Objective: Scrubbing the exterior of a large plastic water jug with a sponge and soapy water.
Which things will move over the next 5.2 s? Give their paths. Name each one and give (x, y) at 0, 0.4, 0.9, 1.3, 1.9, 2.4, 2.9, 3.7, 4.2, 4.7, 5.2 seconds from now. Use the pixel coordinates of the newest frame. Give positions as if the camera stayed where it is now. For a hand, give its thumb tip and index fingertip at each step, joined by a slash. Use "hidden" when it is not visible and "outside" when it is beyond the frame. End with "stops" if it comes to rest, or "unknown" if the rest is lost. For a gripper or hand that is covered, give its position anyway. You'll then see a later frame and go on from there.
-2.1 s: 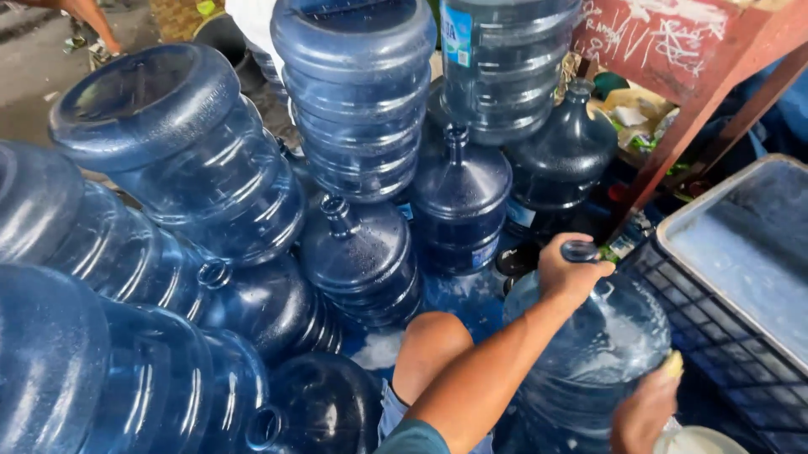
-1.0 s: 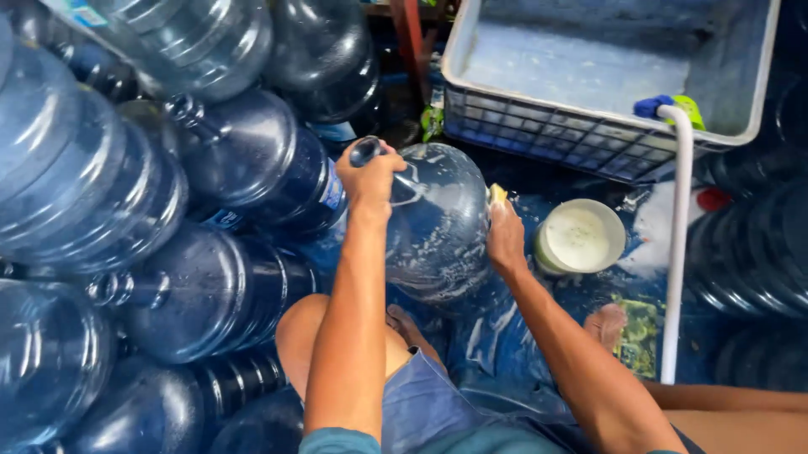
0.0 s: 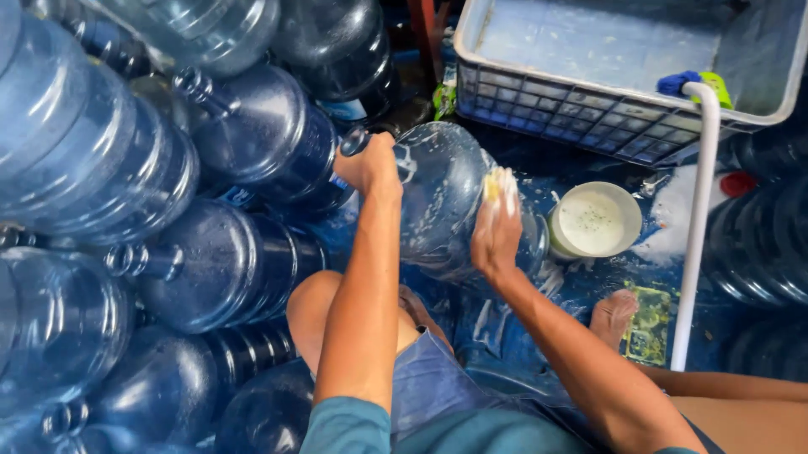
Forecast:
yellow sponge: (495, 188) (496, 211) (481, 160) (491, 166) (490, 185) (477, 214) (480, 224) (491, 164) (496, 229) (577, 222) (496, 186)
left hand: (395, 136)/(368, 136) (388, 138)/(357, 138) (423, 139)/(384, 133) (424, 141)/(390, 134) (457, 172)/(444, 150) (444, 138)/(425, 125) (398, 136)/(368, 127) (385, 134)/(345, 138) (394, 136)/(364, 128) (399, 131)/(372, 118) (381, 134)/(352, 134)
right hand: (484, 207)/(496, 182) (484, 234)/(498, 201) (468, 180)/(475, 150) (468, 187)/(467, 163) (454, 206)/(460, 174) (452, 228)/(453, 204) (463, 235)/(472, 204) (492, 169)/(483, 156) (491, 245)/(494, 222) (577, 225)/(584, 215) (507, 195)/(500, 181)

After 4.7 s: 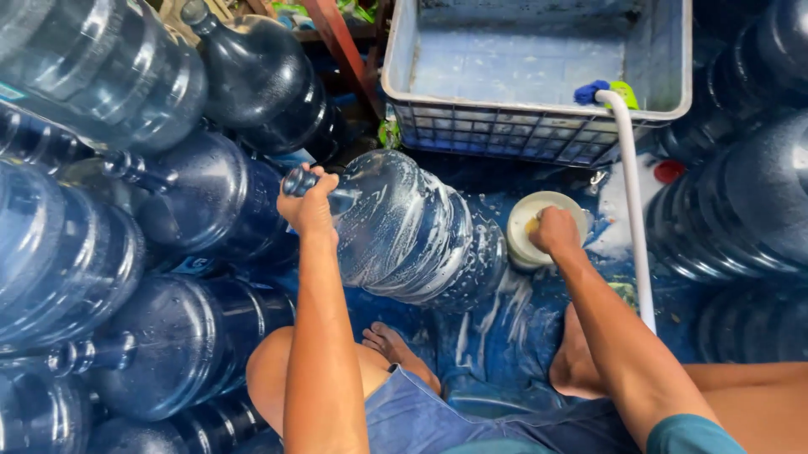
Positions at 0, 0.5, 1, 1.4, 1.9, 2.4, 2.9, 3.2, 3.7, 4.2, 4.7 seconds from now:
large soapy blue plastic water jug: (404, 230) (394, 231) (396, 238) (399, 240) (393, 242) (407, 247) (404, 255) (398, 250) (399, 241) (403, 241) (406, 242)
yellow sponge: (535, 227) (447, 211) (446, 196) (449, 244) (454, 226) (451, 200) (433, 189) (440, 211) (422, 260) (414, 262) (401, 290)
left hand: (340, 176)/(311, 168) (323, 181)/(294, 185) (346, 176)/(321, 171) (345, 176)/(316, 173) (333, 184)/(305, 182) (361, 188)/(342, 168) (356, 188)/(341, 173) (338, 185)/(321, 173) (330, 181)/(299, 181) (331, 181)/(298, 182) (329, 185)/(297, 188)
right hand: (536, 231)/(541, 219) (458, 217)/(449, 205) (432, 193)/(438, 198) (429, 253)/(430, 221) (445, 244)/(447, 217) (445, 194)/(445, 194) (430, 190)/(416, 183) (443, 221)/(433, 206) (399, 282)/(400, 250) (391, 275)/(400, 248) (378, 303)/(369, 285)

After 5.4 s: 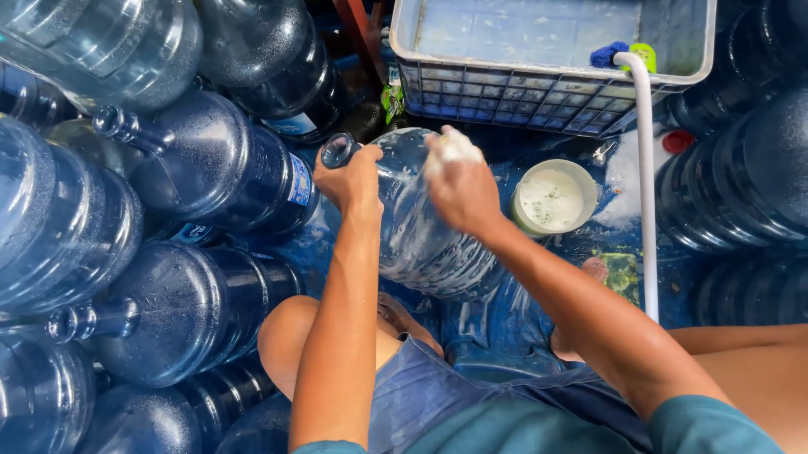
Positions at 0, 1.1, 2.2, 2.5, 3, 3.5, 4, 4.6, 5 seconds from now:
large soapy blue plastic water jug: (423, 214) (438, 215) (424, 206) (416, 211) (409, 203) (408, 216) (411, 209) (401, 219) (396, 224)
yellow sponge: (451, 151) (476, 145) (550, 186) (530, 189) (484, 227) (480, 202) (458, 189) (461, 201) (444, 181)
left hand: (387, 147)/(344, 139) (431, 188)/(416, 164) (360, 162)/(340, 137) (336, 150)/(308, 143) (314, 161)/(291, 165) (336, 153)/(292, 158) (348, 152)/(320, 138) (344, 151)/(315, 140) (338, 154)/(311, 137)
right hand: (425, 176)/(425, 148) (458, 162)/(447, 146) (550, 191)/(549, 191) (523, 201)/(531, 196) (473, 223)/(484, 197) (470, 200)/(470, 202) (453, 196)/(447, 168) (450, 208)/(460, 202) (440, 206)/(432, 183)

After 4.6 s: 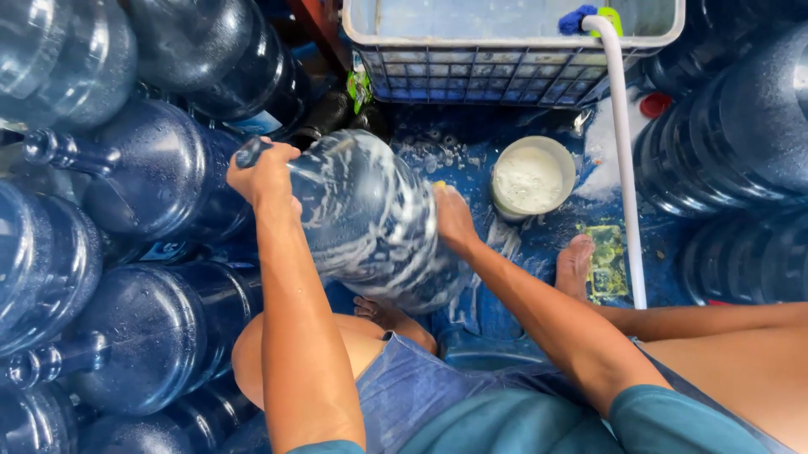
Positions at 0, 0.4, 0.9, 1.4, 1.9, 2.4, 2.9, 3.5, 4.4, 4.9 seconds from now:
large soapy blue plastic water jug: (376, 219) (372, 224) (368, 220) (373, 222) (374, 234) (383, 233) (381, 234) (390, 231) (373, 237) (380, 217)
yellow sponge: (441, 190) (416, 175) (424, 178) (410, 144) (425, 178) (422, 165) (423, 178) (435, 165) (462, 198) (467, 231)
left hand: (306, 155)/(274, 145) (301, 158)/(271, 142) (309, 165)/(284, 143) (310, 148)/(287, 136) (317, 153)/(287, 144) (321, 144)/(289, 144) (301, 154)/(268, 155) (310, 156)/(277, 154) (280, 162)/(262, 160) (292, 148)/(261, 151)
right hand: (430, 198)/(440, 190) (414, 202)/(404, 179) (423, 179)/(415, 164) (400, 144)/(398, 132) (419, 177)/(411, 151) (417, 155)/(406, 137) (418, 171)/(404, 147) (430, 164)/(410, 147) (466, 197)/(458, 196) (454, 239)/(454, 211)

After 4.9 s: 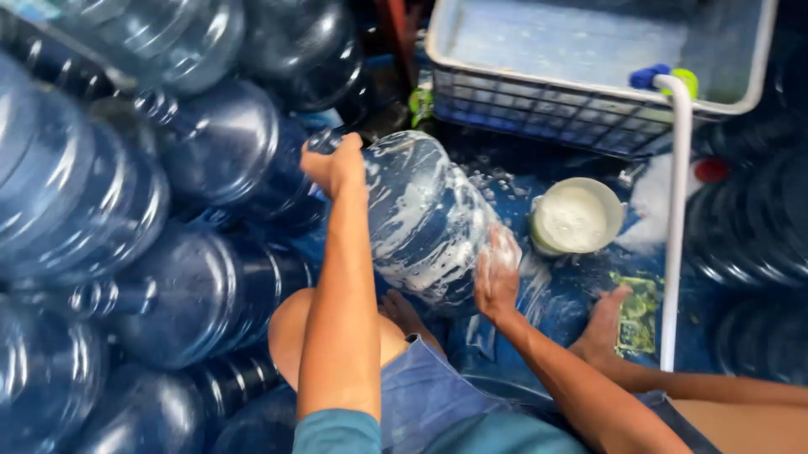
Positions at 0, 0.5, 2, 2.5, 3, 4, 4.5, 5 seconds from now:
large soapy blue plastic water jug: (423, 219) (420, 219) (418, 217) (434, 215) (432, 237) (425, 226) (432, 223) (432, 227)
yellow sponge: (502, 248) (485, 209) (485, 212) (518, 239) (507, 240) (476, 184) (463, 199) (506, 226)
left hand: (357, 139)/(327, 137) (348, 148)/(301, 155) (333, 156)/(296, 164) (389, 150)/(373, 134) (337, 172)/(319, 174) (357, 164)/(331, 155) (362, 160)/(334, 150) (364, 170)/(350, 145)
right hand: (488, 254)/(493, 227) (473, 209)/(472, 201) (477, 213)/(472, 192) (505, 248)/(521, 215) (493, 247)/(504, 213) (461, 174)/(457, 172) (433, 202)/(450, 169) (498, 228)/(493, 218)

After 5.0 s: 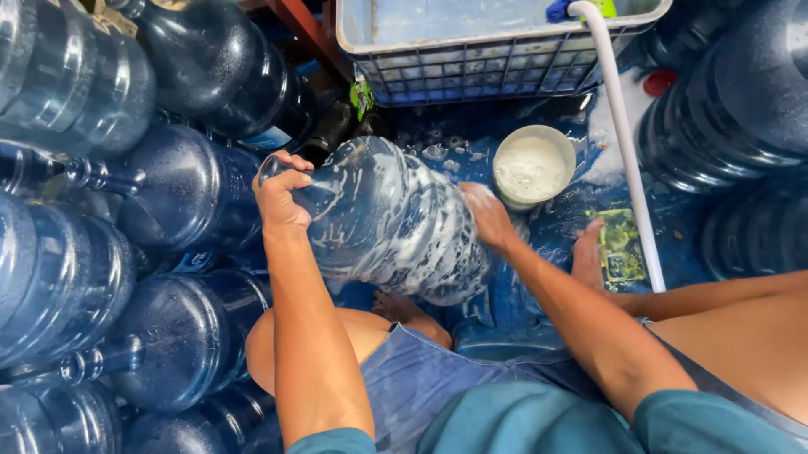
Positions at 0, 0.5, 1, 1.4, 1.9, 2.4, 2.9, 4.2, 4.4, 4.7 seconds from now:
large soapy blue plastic water jug: (394, 219) (393, 219) (378, 216) (377, 203) (379, 200) (369, 211) (371, 202) (377, 194) (405, 173) (481, 160)
yellow sponge: (475, 197) (478, 208) (441, 228) (433, 164) (400, 125) (451, 241) (423, 197) (482, 150) (525, 131) (661, 72)
left hand: (311, 183)/(291, 162) (318, 196)/(296, 171) (305, 151)/(266, 157) (332, 180)/(302, 154) (327, 182)/(300, 154) (307, 152)/(284, 145) (293, 146)/(263, 144) (252, 182)/(216, 154) (201, 179)/(187, 156) (263, 163)/(272, 135)
right hand: (468, 202)/(461, 193) (466, 204)/(469, 194) (428, 233)/(431, 203) (420, 161)/(418, 168) (395, 135)/(391, 143) (440, 241)/(442, 215) (399, 205)/(407, 179) (470, 149)/(461, 142) (556, 112)/(539, 119) (637, 82)/(594, 45)

